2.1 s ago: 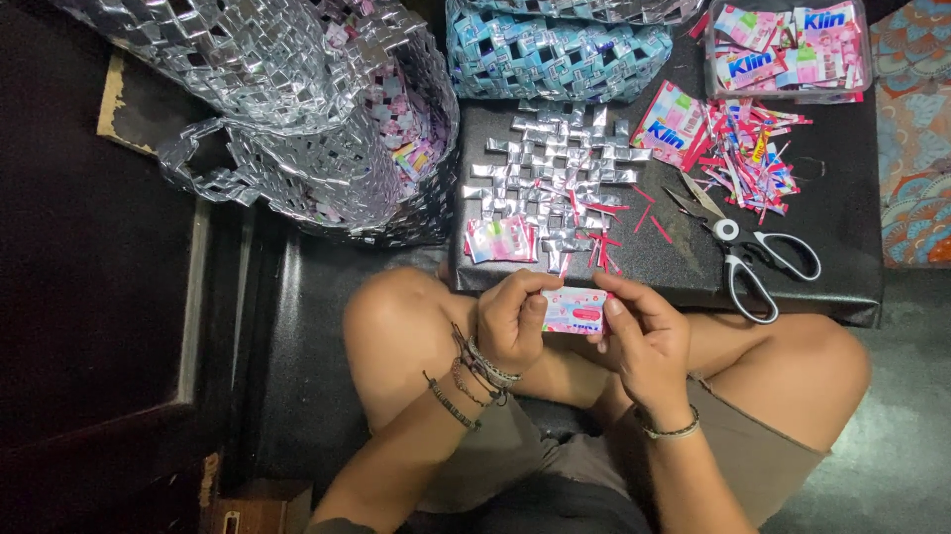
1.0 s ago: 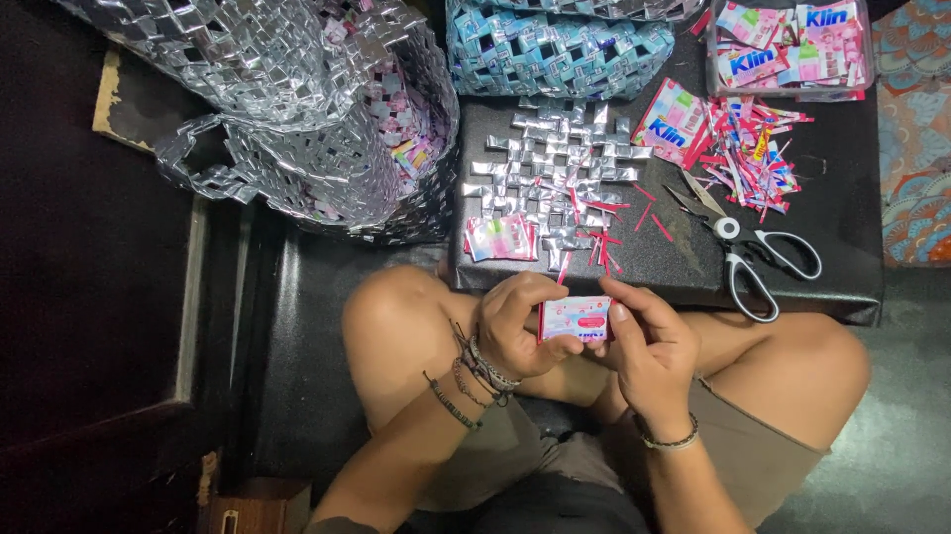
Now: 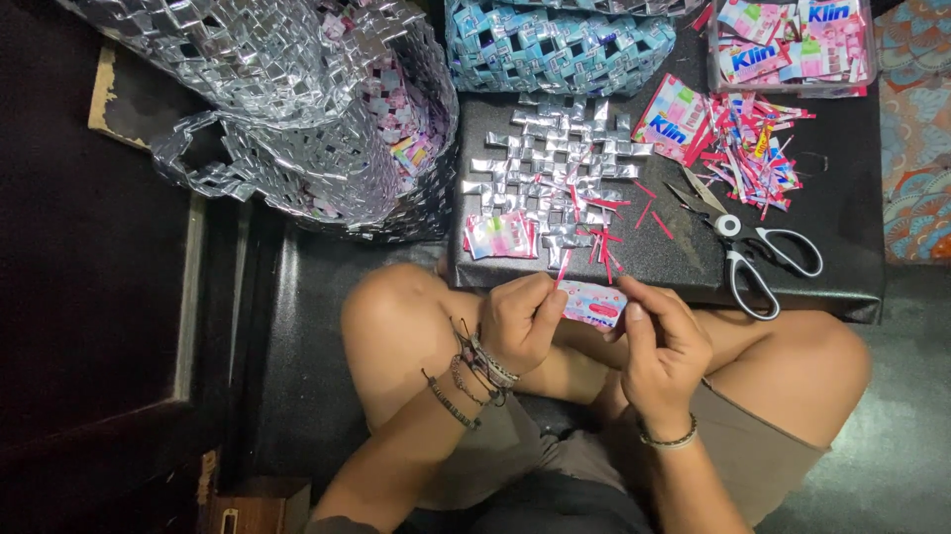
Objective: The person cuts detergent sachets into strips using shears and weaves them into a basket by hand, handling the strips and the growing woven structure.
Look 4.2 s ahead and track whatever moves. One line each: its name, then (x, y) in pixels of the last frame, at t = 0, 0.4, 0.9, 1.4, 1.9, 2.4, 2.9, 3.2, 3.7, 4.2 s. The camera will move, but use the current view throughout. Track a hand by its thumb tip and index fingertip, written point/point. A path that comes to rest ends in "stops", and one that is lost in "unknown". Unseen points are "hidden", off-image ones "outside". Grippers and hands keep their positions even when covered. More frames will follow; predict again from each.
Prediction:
pink Klin detergent sachet: (591, 304) (594, 310) (603, 301) (593, 312) (589, 312) (593, 283) (586, 294) (597, 290) (588, 275) (595, 276)
trimmed pink sachet piece: hidden hidden hidden hidden hidden hidden hidden (640, 289) (617, 275) (597, 288)
left hand: (559, 289)/(550, 318) (570, 297)/(554, 324) (567, 297)/(563, 333) (566, 298)/(556, 335) (563, 299)/(552, 336) (554, 286)/(560, 314) (570, 304)/(573, 327) (570, 302)/(577, 321) (571, 298)/(590, 316) (564, 287)/(576, 308)
right hand: (633, 300)/(624, 278) (631, 301)/(631, 282) (626, 303)/(627, 277) (615, 312)/(607, 285) (609, 311)/(600, 284) (597, 308)/(623, 267) (573, 312)/(589, 279) (641, 301)/(651, 302) (631, 276)/(630, 291) (606, 294)/(611, 304)

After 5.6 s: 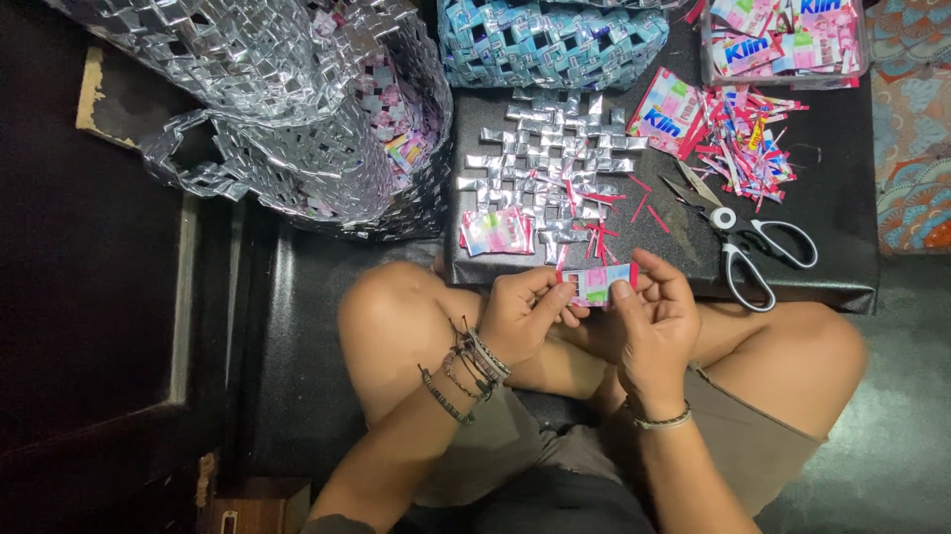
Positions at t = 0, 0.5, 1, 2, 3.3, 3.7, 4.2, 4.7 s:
left hand: (570, 286)/(573, 307) (582, 306)/(574, 243) (581, 302)/(582, 254) (579, 301)/(578, 253) stops
right hand: (618, 282)/(639, 256) (621, 283)/(644, 254) (632, 286)/(652, 258) (636, 296)/(656, 258) (626, 296)/(645, 265) stops

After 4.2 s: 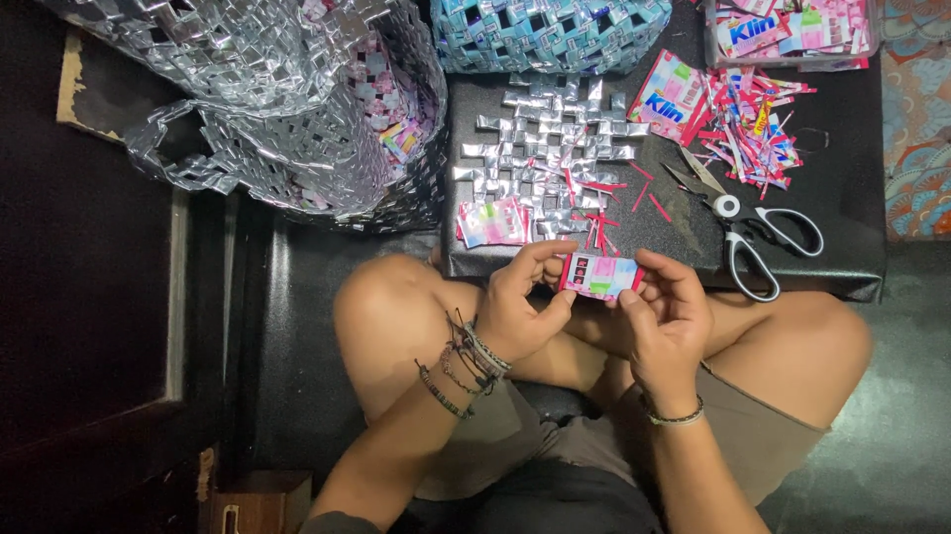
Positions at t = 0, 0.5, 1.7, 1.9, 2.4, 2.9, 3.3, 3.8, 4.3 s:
pink Klin detergent sachet: (600, 276) (601, 276) (598, 274) (594, 276) (591, 277) (594, 274) (595, 301) (584, 254) (570, 274)
trimmed pink sachet piece: (600, 276) (601, 276) (598, 274) (594, 276) (591, 277) (594, 274) (595, 301) (582, 257) (567, 275)
left hand: (571, 292)/(574, 243) (575, 293)/(574, 242) (573, 287)/(570, 233) (564, 274)/(577, 271) (560, 267)/(571, 284) (561, 268)/(568, 292) (577, 292)/(587, 310) (566, 268)/(584, 273) (553, 264)/(565, 294)
right hand: (622, 291)/(643, 255) (622, 289)/(643, 256) (609, 297)/(640, 251) (601, 300)/(633, 254) (599, 295)/(627, 256) (613, 290)/(637, 251) (627, 285)/(638, 243) (596, 289)/(612, 264) (594, 292)/(598, 271)

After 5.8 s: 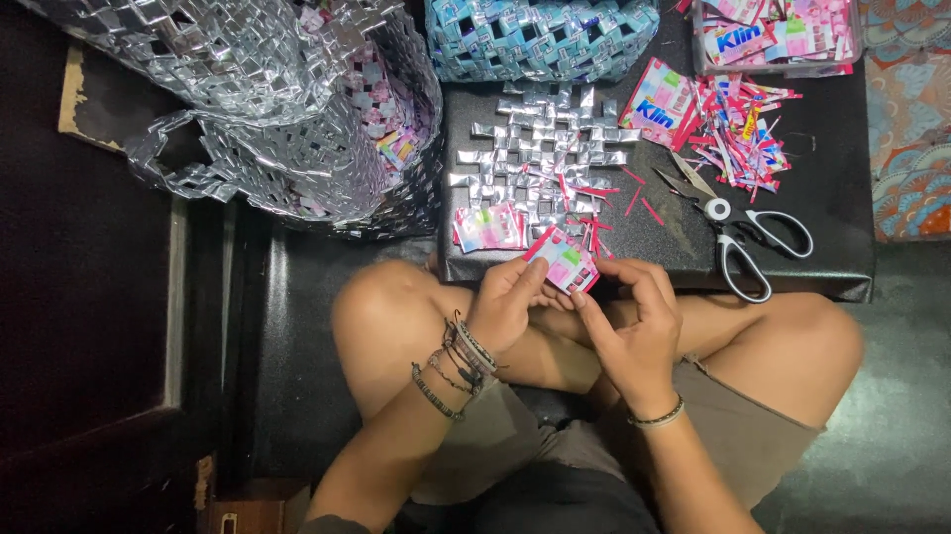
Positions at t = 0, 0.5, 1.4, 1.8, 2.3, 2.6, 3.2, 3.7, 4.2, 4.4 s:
pink Klin detergent sachet: (563, 261) (565, 260) (565, 260) (567, 263) (578, 272) stops
trimmed pink sachet piece: (563, 261) (563, 262) (563, 260) (566, 263) (577, 273) stops
left hand: (540, 259)/(557, 284) (540, 259)/(557, 286) (537, 260)/(557, 281) (541, 261)/(556, 288) (542, 264)/(562, 289) (542, 265)/(563, 288) (544, 262)/(564, 286) (544, 259)/(562, 286) (566, 278)/(571, 290) (564, 275)/(567, 291)
right hand: (576, 291)/(601, 265) (576, 292)/(601, 266) (576, 290)/(604, 267) (578, 292)/(606, 271) (591, 285)/(602, 291) (593, 281)/(602, 293) (600, 282)/(607, 295) (599, 281)/(606, 294) (594, 283)/(608, 288) (595, 280)/(609, 286)

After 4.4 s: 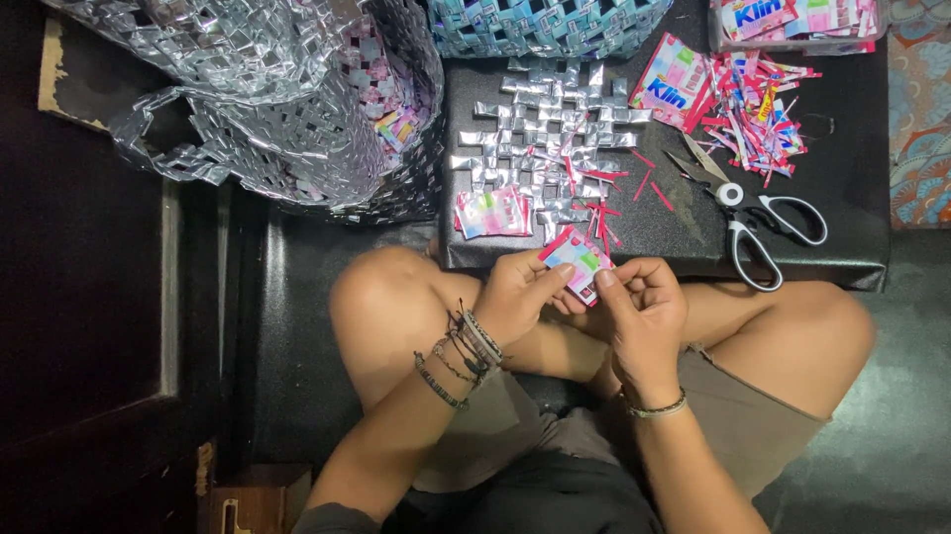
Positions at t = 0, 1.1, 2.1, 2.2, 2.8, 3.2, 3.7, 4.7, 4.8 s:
pink Klin detergent sachet: (576, 263) (568, 263) (553, 264) (550, 266) (540, 258) (506, 245) stops
trimmed pink sachet piece: (575, 264) (567, 264) (552, 265) (548, 268) (538, 260) (505, 247) stops
black and white shears: (730, 194) (730, 194) (730, 194) (725, 193) (728, 206) (581, 306) (552, 307) stops
left hand: (567, 264)/(570, 281) (578, 271)/(573, 277) (553, 272)/(559, 249) (547, 267)/(556, 256) (536, 250)/(534, 257) (501, 240)/(510, 244) (493, 234)/(509, 244) stops
right hand: (600, 270)/(614, 275) (598, 274)/(606, 277) (745, 263)/(755, 222) (754, 259)/(753, 213) (736, 268)/(771, 219) (581, 369)/(588, 316) (552, 360)/(562, 313) (548, 351)/(558, 309) (550, 351)/(559, 309)

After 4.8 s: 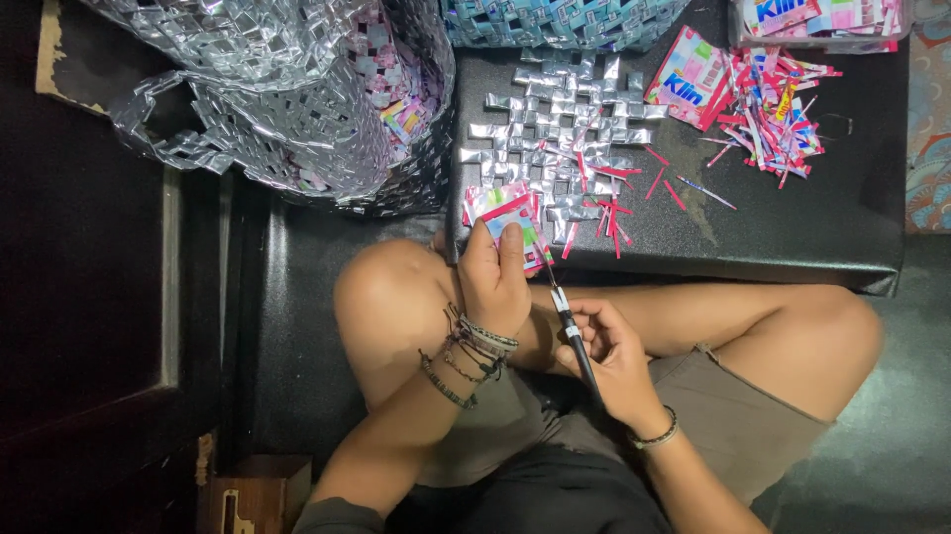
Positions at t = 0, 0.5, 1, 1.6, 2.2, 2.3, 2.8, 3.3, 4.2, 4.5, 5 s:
pink Klin detergent sachet: (519, 236) (557, 225) (558, 236) (548, 259) (546, 247) (547, 237) (575, 221) (567, 213) (531, 231) (530, 230) (537, 238)
trimmed pink sachet piece: (517, 237) (553, 227) (551, 234) (530, 248) (508, 230) (504, 227) (484, 210) (495, 190) stops
black and white shears: (559, 298) (590, 293) (590, 303) (582, 308) (586, 301) (586, 300) (606, 290) (601, 282) (574, 293) stops
left hand: (504, 225)/(520, 242) (574, 254)/(524, 194) (567, 248)/(550, 196) (554, 252)/(541, 233) (563, 248)/(554, 250) (553, 248)/(555, 256) (503, 195)/(490, 192) (542, 223)/(533, 207) (527, 219)/(520, 265) (526, 219)/(519, 264) (532, 225)/(524, 272)
right hand: (557, 349)/(568, 307) (587, 346)/(597, 301) (588, 358)/(598, 311) (581, 360)/(590, 312) (592, 350)/(585, 318) (594, 349)/(585, 318) (614, 340)/(606, 307) (595, 336)/(605, 295) (572, 347)/(585, 304) stops

